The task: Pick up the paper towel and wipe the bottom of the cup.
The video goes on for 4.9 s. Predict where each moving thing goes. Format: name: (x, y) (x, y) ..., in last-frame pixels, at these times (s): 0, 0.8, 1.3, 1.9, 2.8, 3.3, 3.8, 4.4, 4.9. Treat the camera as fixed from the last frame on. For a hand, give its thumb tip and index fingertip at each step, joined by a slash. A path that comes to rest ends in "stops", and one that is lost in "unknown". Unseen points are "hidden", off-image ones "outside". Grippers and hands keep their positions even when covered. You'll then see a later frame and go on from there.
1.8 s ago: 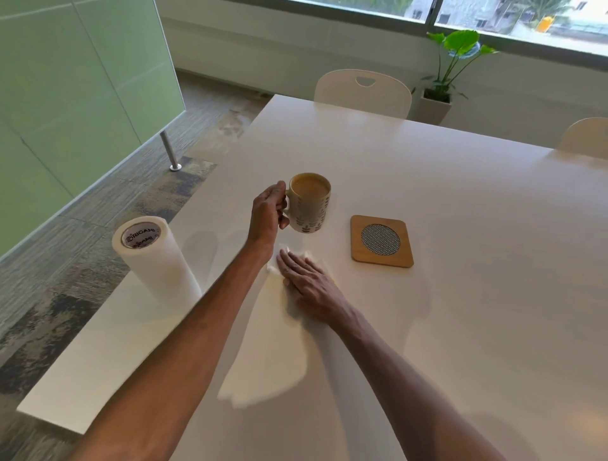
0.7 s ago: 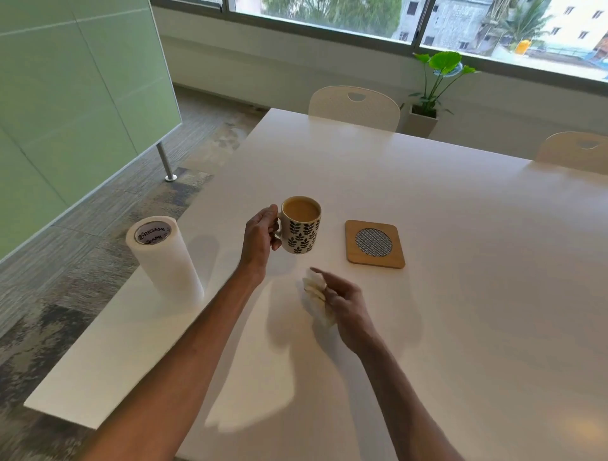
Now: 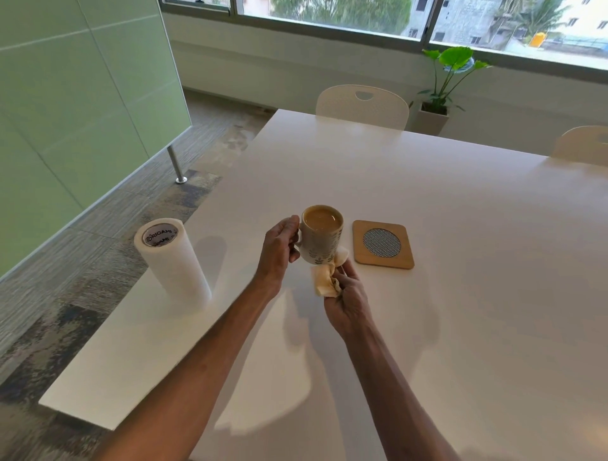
crumpled paper towel sheet: (328, 275) (325, 277) (307, 289) (316, 292) (358, 237) (344, 236) (336, 234) (319, 279) (328, 237)
right hand: (329, 275)/(332, 254) (326, 268)/(328, 248) (311, 288)/(307, 268) (316, 295)/(309, 267) (362, 248)/(365, 224) (342, 235)/(344, 218) (344, 233)/(349, 211) (327, 273)/(340, 247) (334, 255)/(338, 242)

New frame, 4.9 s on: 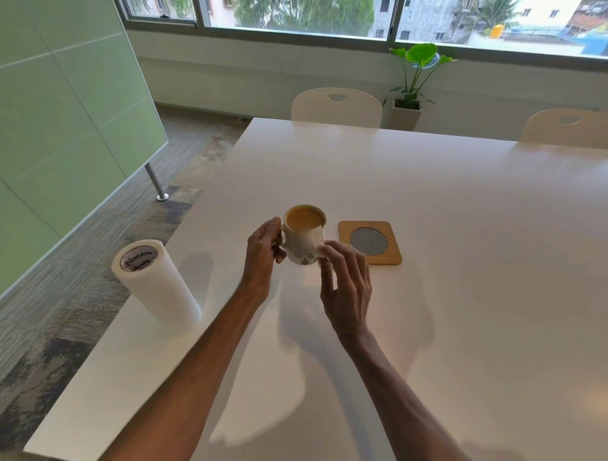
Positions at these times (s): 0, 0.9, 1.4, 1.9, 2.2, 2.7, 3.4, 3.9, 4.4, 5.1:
leaf-patterned mug: (304, 234) (308, 229) (307, 230) (303, 232) (304, 230) (305, 233) (307, 233) (311, 241) (306, 239) (302, 248)
crumpled paper towel sheet: (313, 241) (305, 243) (305, 250) (320, 271) (305, 247) (318, 268) (327, 253) (334, 237) (336, 266) (328, 253)
left hand: (275, 223)/(280, 239) (277, 222)/(292, 231) (278, 221)/(289, 236) (275, 221)/(274, 237) (274, 222)/(284, 237) (276, 222)/(279, 236) (277, 222)/(278, 238) (284, 226)/(282, 241) (279, 225)/(279, 239) (278, 239)/(280, 250)
right hand: (321, 259)/(324, 246) (307, 263)/(296, 249) (311, 271)/(291, 257) (326, 289)/(308, 279) (308, 265)/(293, 251) (328, 281)/(304, 272) (329, 254)/(333, 229) (340, 241)/(331, 215) (339, 265)/(324, 248) (330, 253)/(324, 249)

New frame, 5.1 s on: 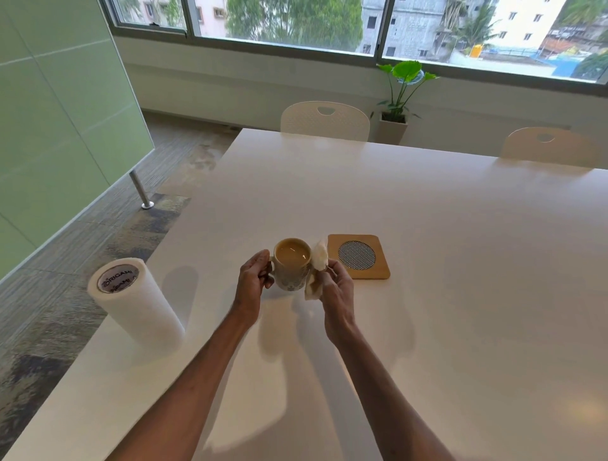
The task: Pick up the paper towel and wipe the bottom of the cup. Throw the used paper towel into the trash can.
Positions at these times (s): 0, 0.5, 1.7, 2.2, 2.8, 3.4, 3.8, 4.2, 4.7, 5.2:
crumpled paper towel sheet: (316, 269) (316, 269) (325, 272) (293, 302) (223, 364) (64, 444) (85, 418) (150, 401) (139, 443) (139, 443)
left hand: (266, 254)/(268, 266) (263, 255)/(265, 267) (259, 275)/(253, 265) (262, 316)/(275, 311) outside outside outside outside outside outside
right hand: (319, 268)/(313, 264) (314, 272)/(309, 266) (320, 287)/(315, 278) (296, 335)/(285, 322) outside/(193, 440) outside outside (61, 443)/(71, 433) outside/(40, 460) outside

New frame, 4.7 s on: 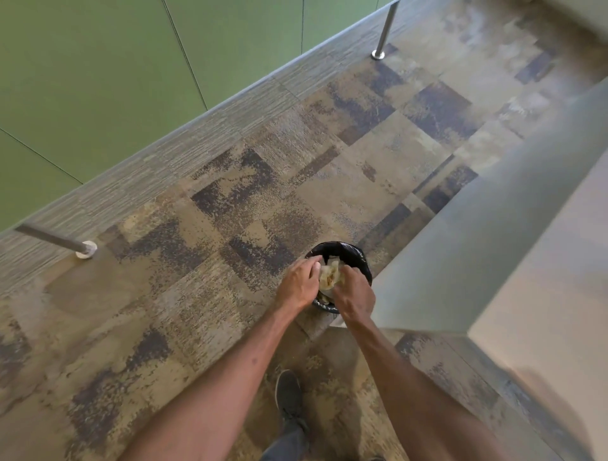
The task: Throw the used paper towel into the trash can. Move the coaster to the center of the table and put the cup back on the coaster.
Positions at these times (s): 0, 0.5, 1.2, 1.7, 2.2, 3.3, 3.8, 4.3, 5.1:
left hand: (317, 261)/(319, 254) (322, 248)/(309, 225) (584, 407)/(536, 326) outside outside outside outside outside outside
right hand: (333, 278)/(340, 272) (351, 260)/(364, 223) outside outside outside outside outside outside outside

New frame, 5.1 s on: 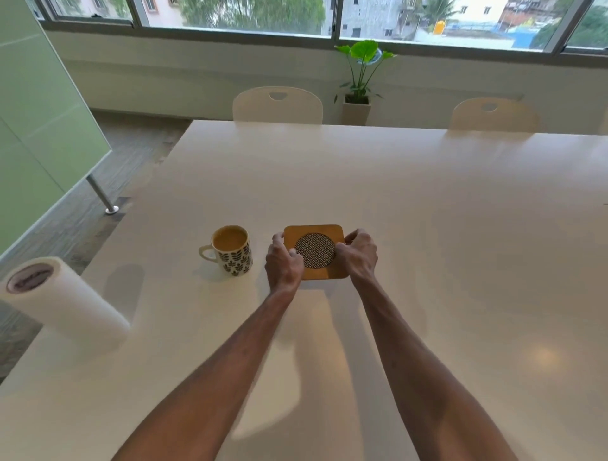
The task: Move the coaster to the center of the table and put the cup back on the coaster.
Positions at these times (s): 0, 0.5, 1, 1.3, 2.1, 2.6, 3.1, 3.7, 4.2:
square wooden coaster with mesh center: (315, 251) (301, 289) (278, 338) (279, 350) (282, 347) (282, 346) (284, 353) stops
left hand: (290, 249)/(280, 233) (265, 290)/(260, 272) (229, 346)/(231, 318) (227, 363)/(235, 342) (239, 360)/(240, 333) (244, 353)/(236, 323) (230, 317)/(222, 293) (193, 250)/(194, 243) (204, 249)/(204, 250)
right hand: (341, 245)/(347, 242) (333, 284)/(339, 280) (308, 339)/(318, 332) (311, 351)/(319, 346) (314, 345)/(322, 342) (317, 345)/(323, 340) (280, 304)/(280, 296) (237, 275)/(248, 237) (230, 271)/(244, 243)

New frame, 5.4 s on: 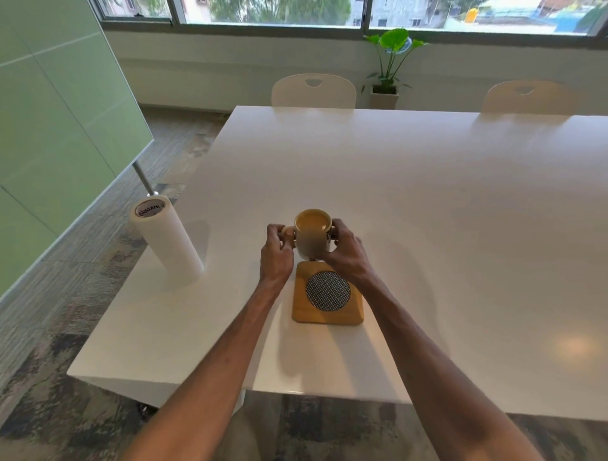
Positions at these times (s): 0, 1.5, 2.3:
leaf-patterned mug: (313, 234) (329, 281) (330, 282)
left hand: (290, 228)/(288, 232) (304, 269)/(303, 272) (302, 269)/(307, 271)
right hand: (308, 254)/(324, 226) (329, 297)/(345, 271) (337, 305)/(343, 273)

